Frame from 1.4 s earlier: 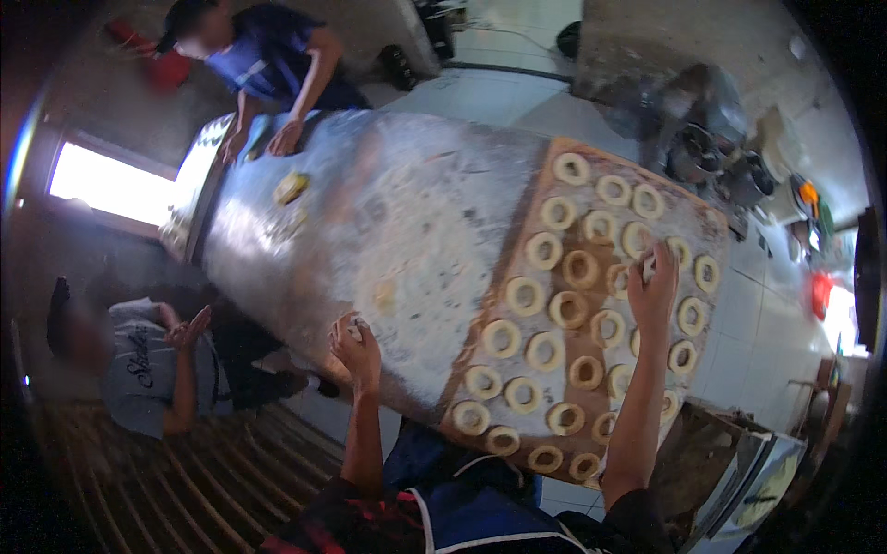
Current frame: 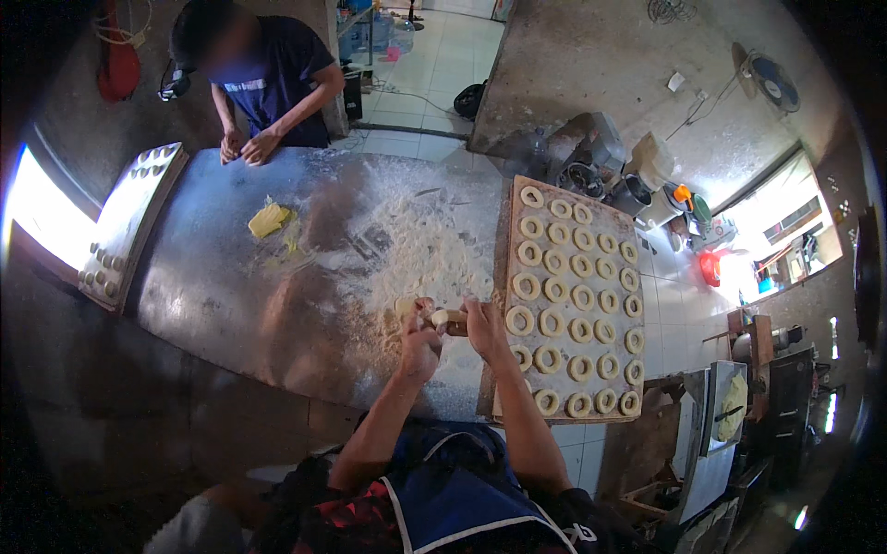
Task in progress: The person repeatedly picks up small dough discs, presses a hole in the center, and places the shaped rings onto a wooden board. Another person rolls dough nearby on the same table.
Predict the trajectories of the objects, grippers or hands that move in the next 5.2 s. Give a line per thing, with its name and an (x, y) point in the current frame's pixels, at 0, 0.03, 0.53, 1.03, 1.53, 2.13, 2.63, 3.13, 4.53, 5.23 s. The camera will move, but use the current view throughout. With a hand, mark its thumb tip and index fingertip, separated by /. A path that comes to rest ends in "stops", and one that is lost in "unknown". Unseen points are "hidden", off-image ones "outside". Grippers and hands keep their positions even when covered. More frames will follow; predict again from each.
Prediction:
pale dough piece: (443, 319) (446, 318) (503, 285) (577, 241) (604, 211) stops
pale dough piece: (405, 306) (405, 306) (405, 306) (405, 306) (405, 306) (405, 306) (417, 316) (414, 329) (593, 250) (624, 218)
left hand: (440, 326)/(433, 305) (440, 322)/(433, 301) (489, 264)/(493, 273) (566, 224)/(564, 232) (595, 198)/(586, 197) (400, 308)/(393, 294) (417, 322)/(414, 311) (411, 336)/(400, 318) (582, 230)/(588, 233) (622, 206)/(620, 207)
right hand: (472, 293)/(459, 302) (472, 291)/(460, 306) (511, 267)/(503, 280) (579, 238)/(572, 257) (607, 219)/(616, 215) (565, 288)/(563, 279) (429, 324)/(429, 308) (421, 341)/(419, 310) (617, 238)/(603, 257) (638, 223)/(636, 230)

